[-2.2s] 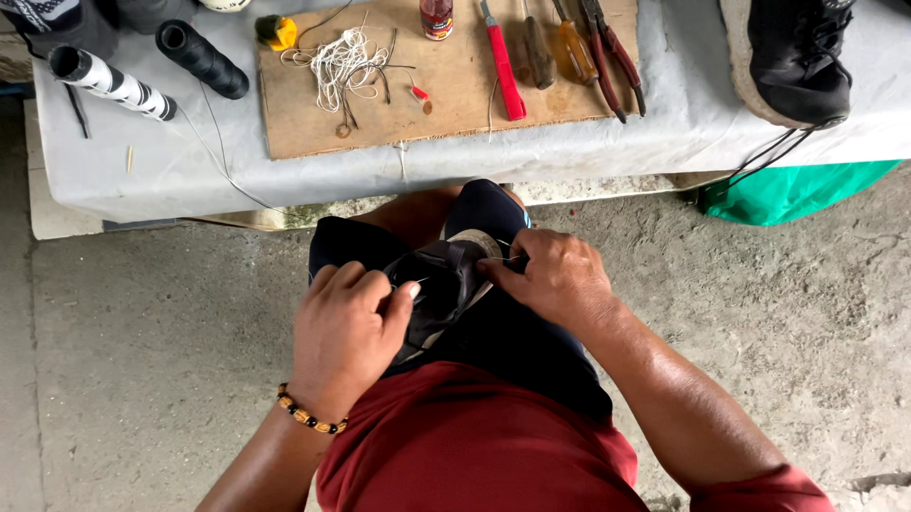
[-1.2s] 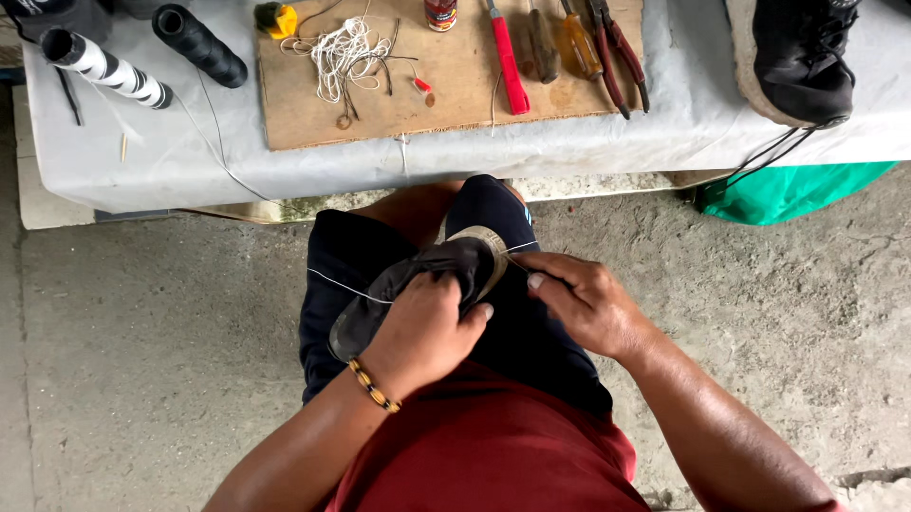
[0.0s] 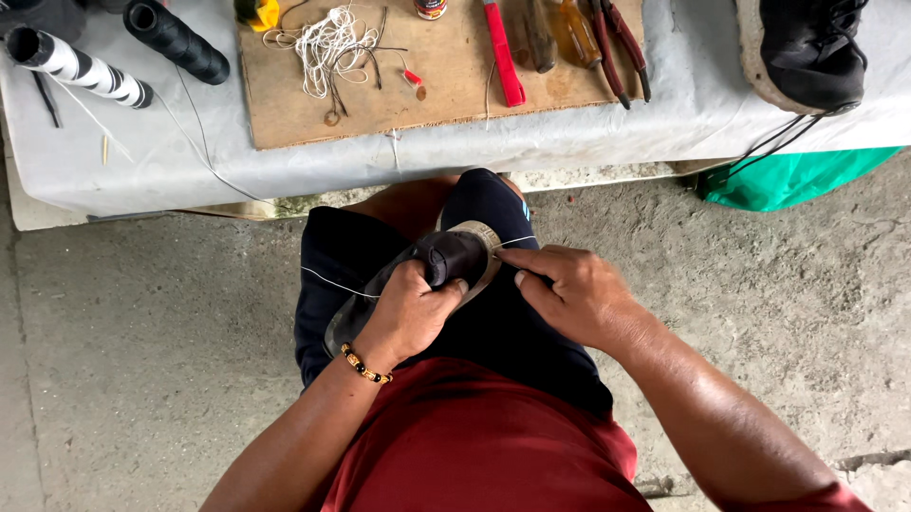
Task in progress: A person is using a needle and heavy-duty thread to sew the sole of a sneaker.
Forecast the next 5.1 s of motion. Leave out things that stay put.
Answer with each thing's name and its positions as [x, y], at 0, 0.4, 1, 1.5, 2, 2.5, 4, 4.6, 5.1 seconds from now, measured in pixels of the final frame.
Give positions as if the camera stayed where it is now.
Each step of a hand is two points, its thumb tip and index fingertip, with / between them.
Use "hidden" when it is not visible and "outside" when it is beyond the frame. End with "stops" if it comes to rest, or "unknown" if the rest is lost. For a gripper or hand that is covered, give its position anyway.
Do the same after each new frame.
black sneaker with off-white sole: [433, 270] [430, 270] [432, 266] [424, 256] [425, 254] [437, 266] [446, 271] [429, 295] [446, 268]
black-handled stitching awl: [527, 272] [506, 258] hidden hidden hidden [508, 232] [516, 249] [520, 246] [524, 248]
white sewing thread: [344, 287] [344, 287] [344, 287] [344, 287] [344, 287] [344, 287] [345, 279] [406, 267] [347, 274]
left hand: [457, 287]/[461, 281] [461, 303]/[452, 309] [457, 285]/[452, 304] [461, 265]/[461, 284] [461, 257]/[456, 279] [472, 276]/[469, 289] [441, 287]/[440, 290] [383, 283]/[383, 275] [443, 292]/[437, 306]
right hand: [526, 265]/[502, 246] [514, 255]/[507, 257] [499, 271]/[501, 260] [492, 265]/[490, 248] [482, 258]/[486, 258] [502, 248]/[502, 242] [506, 247]/[521, 247] [507, 255]/[520, 243] [512, 257]/[531, 251]

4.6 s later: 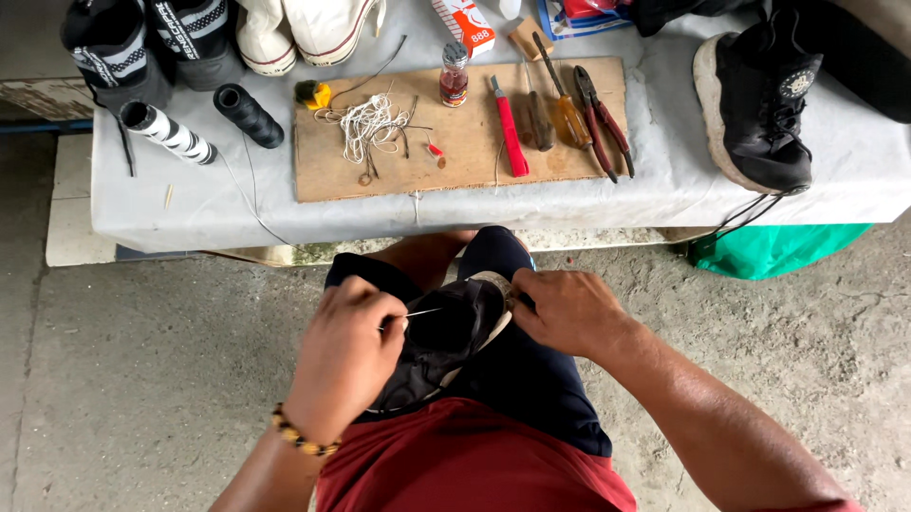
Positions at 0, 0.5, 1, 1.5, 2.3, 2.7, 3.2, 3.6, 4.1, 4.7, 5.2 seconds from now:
black sneaker with off-white sole: [438, 338] [454, 316] [445, 343] [462, 321] [465, 327] [466, 327] [463, 322] [465, 320] [435, 344] [469, 311] [468, 311]
black-handled stitching awl: [522, 299] [525, 300] [527, 299] [523, 302] [515, 294] [526, 297] [535, 299] [541, 301] [530, 302] [547, 294] [545, 297]
white sewing thread: [419, 313] [364, 317] [446, 317] [368, 307] [368, 318] [370, 316] [376, 319] [373, 318] [397, 303] [385, 300] [382, 299]
left hand: [397, 326]/[398, 318] [451, 338]/[445, 350] [421, 328]/[430, 330] [451, 330]/[445, 341] [467, 336]/[470, 326] [460, 333]/[463, 339] [465, 335]/[462, 344] [460, 337]/[459, 344] [356, 312]/[362, 306] [460, 334]/[472, 338] [464, 330]/[470, 334]
right hand: [510, 306]/[522, 296] [515, 308]/[532, 304] [515, 304]/[536, 301] [515, 304]/[526, 303] [510, 291]/[518, 294] [512, 305]/[542, 298] [536, 288]/[534, 308] [509, 316]/[532, 313] [497, 314]/[522, 300] [536, 299]/[534, 282] [536, 301]/[531, 285]

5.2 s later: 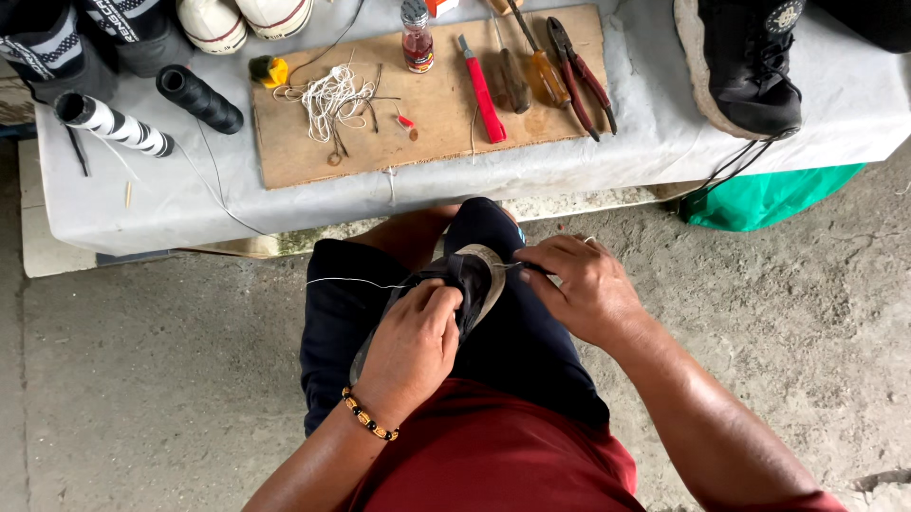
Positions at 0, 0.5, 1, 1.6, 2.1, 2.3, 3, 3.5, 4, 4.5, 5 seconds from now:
black sneaker with off-white sole: [453, 287] [455, 285] [378, 337] [459, 334] [451, 350] [448, 357] [451, 322] [452, 301] [451, 296] [442, 315] [456, 295]
black-handled stitching awl: [531, 266] [540, 273] [552, 275] [574, 330] [537, 267] [570, 263] [556, 283] [634, 262] [528, 265] [569, 259] [519, 278]
white sewing thread: [363, 282] [364, 286] [517, 269] [502, 269] [521, 250] [517, 261] [531, 275] [536, 264] [507, 261] [504, 259] [503, 267]
left hand: [450, 307]/[456, 311] [449, 306]/[461, 299] [502, 297]/[511, 268] [492, 234]/[497, 228] [506, 248]/[519, 237] [507, 271]/[514, 234] [548, 274]/[556, 257] [441, 303]/[442, 292] [433, 309]/[428, 302] [431, 307]/[410, 333] [444, 307]/[440, 300]
right hand: [521, 271]/[516, 255] [528, 277]/[525, 261] [549, 281]/[528, 281] [548, 337]/[542, 317] [502, 265]/[502, 262] [520, 267]/[522, 262] [523, 287]/[523, 291] [590, 254]/[574, 223] [514, 273]/[507, 251] [558, 247]/[551, 266] [487, 283]/[515, 272]

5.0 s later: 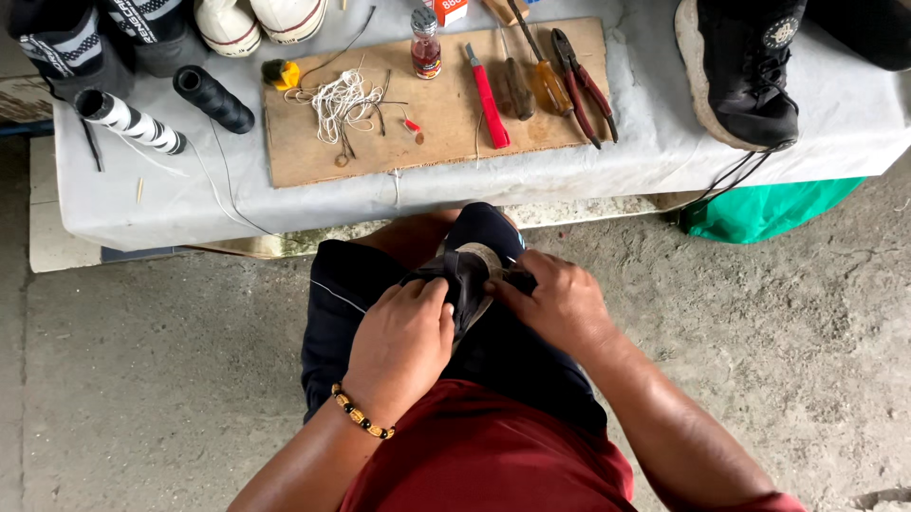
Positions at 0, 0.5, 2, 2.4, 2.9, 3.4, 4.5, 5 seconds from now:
black sneaker with off-white sole: [458, 296] [448, 306] [449, 311] [443, 317] [445, 314] [445, 292] [437, 286] [437, 318]
black-handled stitching awl: [521, 280] [520, 275] [526, 288] [525, 288] [519, 290] [496, 279] [504, 264] [521, 268]
white sewing thread: [505, 270] [504, 270] [351, 287] [351, 287] [351, 287] [351, 287] [351, 287] [324, 269]
left hand: [446, 307]/[442, 300] [431, 303]/[405, 319] [472, 291]/[461, 294] [466, 283]/[470, 279] [473, 282]/[479, 281] [466, 292]/[467, 304] [473, 280]/[463, 297] [401, 292]/[387, 303]
right hand: [489, 285]/[517, 275] [484, 282]/[517, 278] [513, 289]/[496, 264] [512, 287]/[492, 264] [514, 284]/[496, 271] [506, 282]/[500, 284] [500, 284]/[503, 268] [519, 277]/[518, 270]

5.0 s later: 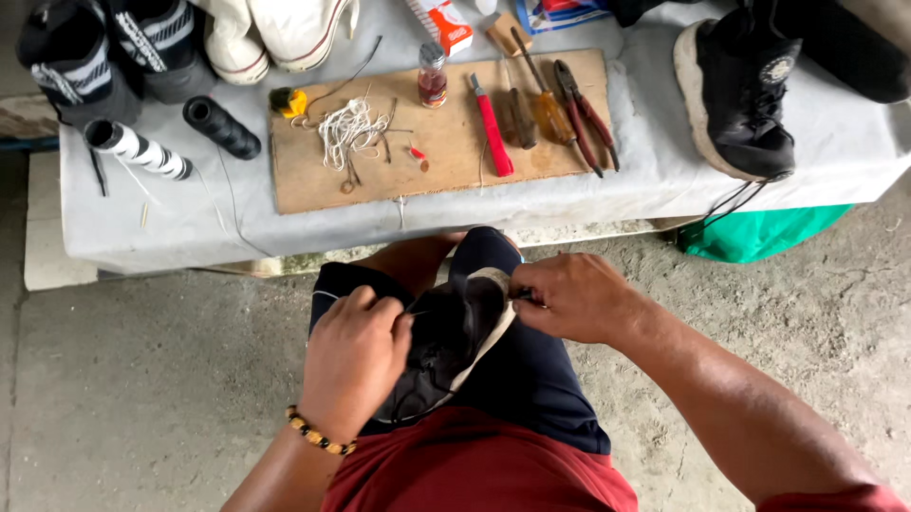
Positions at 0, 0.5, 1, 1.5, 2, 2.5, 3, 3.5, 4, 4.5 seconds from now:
black sneaker with off-white sole: [441, 346] [454, 336] [455, 329] [454, 329] [454, 329] [452, 330] [430, 351] [460, 324] stops
black-handled stitching awl: [524, 294] [513, 291] [514, 302] [524, 299] [522, 302] [520, 305] [521, 303] [539, 295] [545, 300] [569, 287]
white sewing thread: [327, 294] [339, 319] [356, 323] [356, 322] [359, 324] [524, 284] [411, 316] [358, 326] [363, 328] [527, 283]
left hand: [405, 320]/[392, 332] [451, 318]/[454, 316] [453, 331]/[466, 331] [470, 328]/[461, 348] [460, 329]/[465, 337] [445, 344]/[457, 347] [366, 341]/[383, 314] [448, 340]/[464, 325] [478, 344]/[457, 322] [465, 340]/[449, 309]
right hand: [523, 304]/[521, 296] [508, 298]/[524, 293] [498, 303]/[517, 303] [505, 306]/[537, 296] [506, 297]/[498, 317] [493, 320]/[519, 300] [494, 313]/[512, 299] [527, 300]/[522, 282] [533, 305]/[530, 288] [568, 293]/[549, 304]

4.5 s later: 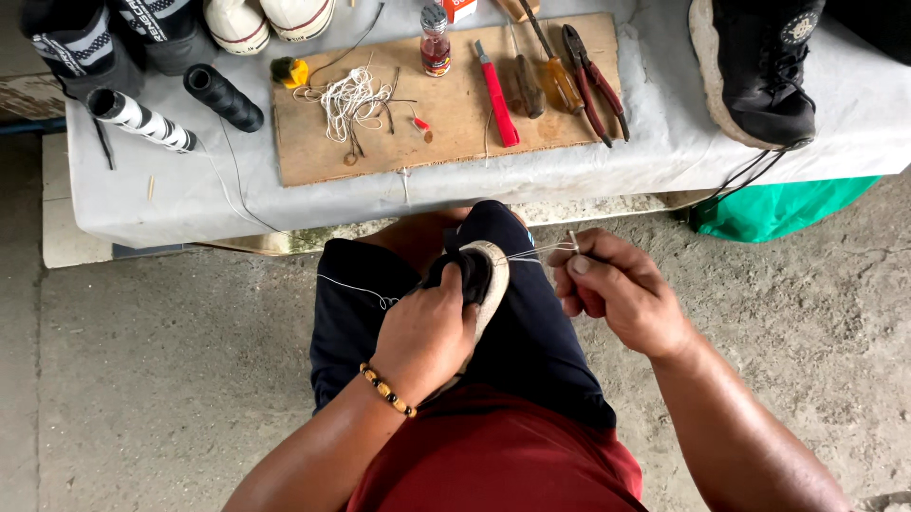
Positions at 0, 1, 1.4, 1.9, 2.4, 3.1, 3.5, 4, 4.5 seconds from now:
black sneaker with off-white sole: [464, 292] [442, 377] [446, 374] [439, 381] [439, 381] [448, 326] [436, 334] [460, 310] [442, 323]
black-handled stitching awl: [575, 256] [588, 302] [530, 265] [592, 282] [577, 272] [534, 269] [554, 278] [514, 272] [513, 270]
white sewing thread: [532, 255] [532, 256] [523, 270] [522, 275] [566, 275] [508, 262] [511, 265] [503, 260] [432, 298]
left hand: [470, 311]/[453, 281] [517, 244]/[522, 237] [507, 246]/[520, 240] [509, 256]/[520, 257] [541, 259]/[562, 229] [439, 296]/[434, 287] [443, 295]/[436, 316] [451, 306]/[432, 309] [424, 305]/[394, 333]
right hand: [573, 262]/[554, 273] [550, 318]/[553, 313] [499, 267]/[509, 262] [530, 280]/[530, 263] [546, 281]/[541, 283] [513, 272]/[519, 263] [554, 250]/[541, 263] [480, 278]/[512, 271] [480, 277]/[512, 277]

